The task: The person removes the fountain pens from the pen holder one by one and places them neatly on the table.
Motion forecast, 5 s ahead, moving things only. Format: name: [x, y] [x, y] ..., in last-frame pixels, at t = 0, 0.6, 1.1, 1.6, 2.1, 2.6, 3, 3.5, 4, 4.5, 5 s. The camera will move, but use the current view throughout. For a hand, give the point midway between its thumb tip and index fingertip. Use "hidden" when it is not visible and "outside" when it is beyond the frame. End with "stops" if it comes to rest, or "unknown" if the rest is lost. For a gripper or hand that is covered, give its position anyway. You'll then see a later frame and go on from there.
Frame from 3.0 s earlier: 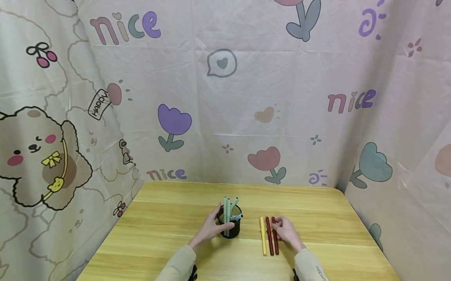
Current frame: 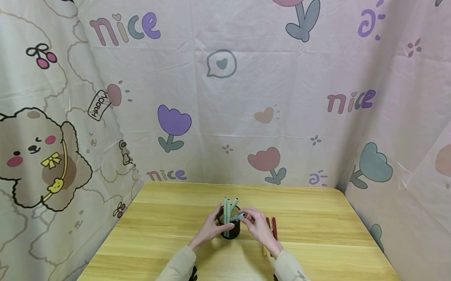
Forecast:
light blue fountain pen: [237, 217] [241, 215] [243, 214] [247, 212] [252, 210] [259, 207] [265, 206] [271, 211] [282, 223] [286, 229] [287, 232]
right hand: [234, 219] [239, 216] [245, 214] [249, 211] [256, 209] [267, 206] [273, 207] [280, 208] [285, 210] [285, 215] [283, 219]

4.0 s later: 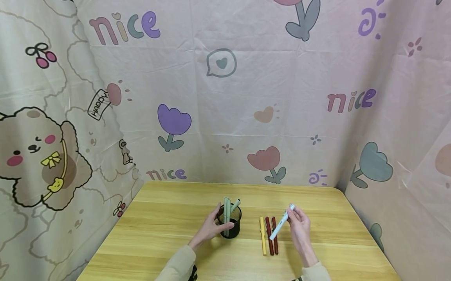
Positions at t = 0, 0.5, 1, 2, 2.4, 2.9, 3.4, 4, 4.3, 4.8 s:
light blue fountain pen: [282, 222] [285, 229] [286, 232] [285, 236] stops
right hand: [285, 209] [285, 215] [283, 219] [280, 226] stops

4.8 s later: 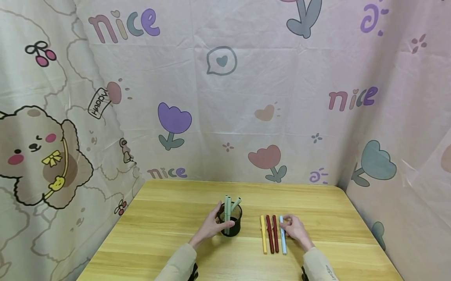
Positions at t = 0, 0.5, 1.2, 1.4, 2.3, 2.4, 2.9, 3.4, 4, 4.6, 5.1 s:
pale green fountain pen: [235, 205] [235, 205] [235, 205] [235, 205] [235, 205] [235, 205] [236, 209] [237, 210] [240, 209] [244, 208] [251, 204]
right hand: [279, 224] [279, 216] [254, 211] [246, 208] [234, 205] [233, 205] [233, 209] [234, 208] [238, 206] [245, 201] [253, 199]

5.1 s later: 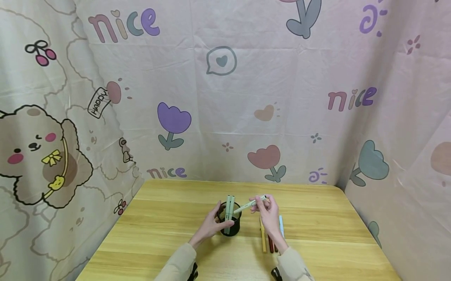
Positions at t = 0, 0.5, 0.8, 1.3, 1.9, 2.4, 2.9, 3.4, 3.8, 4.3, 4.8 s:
pale green fountain pen: [251, 204] [256, 203] [262, 202] [272, 204] [283, 213] [287, 221] [290, 229] [290, 233] stops
right hand: [253, 199] [258, 200] [263, 200] [275, 201] [283, 205] [286, 210] [287, 219] [286, 225] [285, 228] stops

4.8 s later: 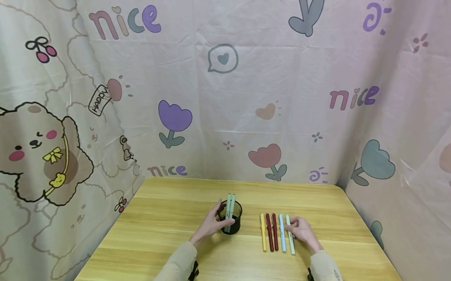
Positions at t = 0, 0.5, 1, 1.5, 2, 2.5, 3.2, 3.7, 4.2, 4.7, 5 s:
right hand: [285, 228] [285, 228] [285, 228] [285, 227] [282, 219] [261, 211] [236, 206] [231, 202] stops

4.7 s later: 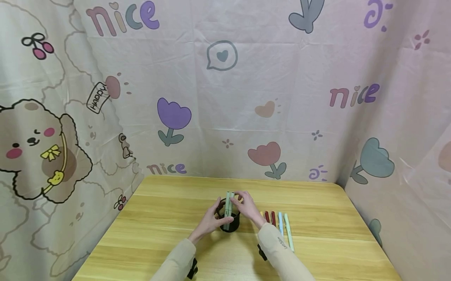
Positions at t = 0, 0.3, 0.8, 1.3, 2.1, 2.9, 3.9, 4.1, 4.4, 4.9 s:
pale green fountain pen: [230, 208] [230, 208] [233, 209] [237, 209] [245, 204] [259, 201] [286, 217] [289, 220] [293, 225] [296, 229]
right hand: [227, 198] [228, 199] [231, 202] [235, 203] [249, 196] [262, 198] [284, 207] [286, 209] [289, 217] [292, 222]

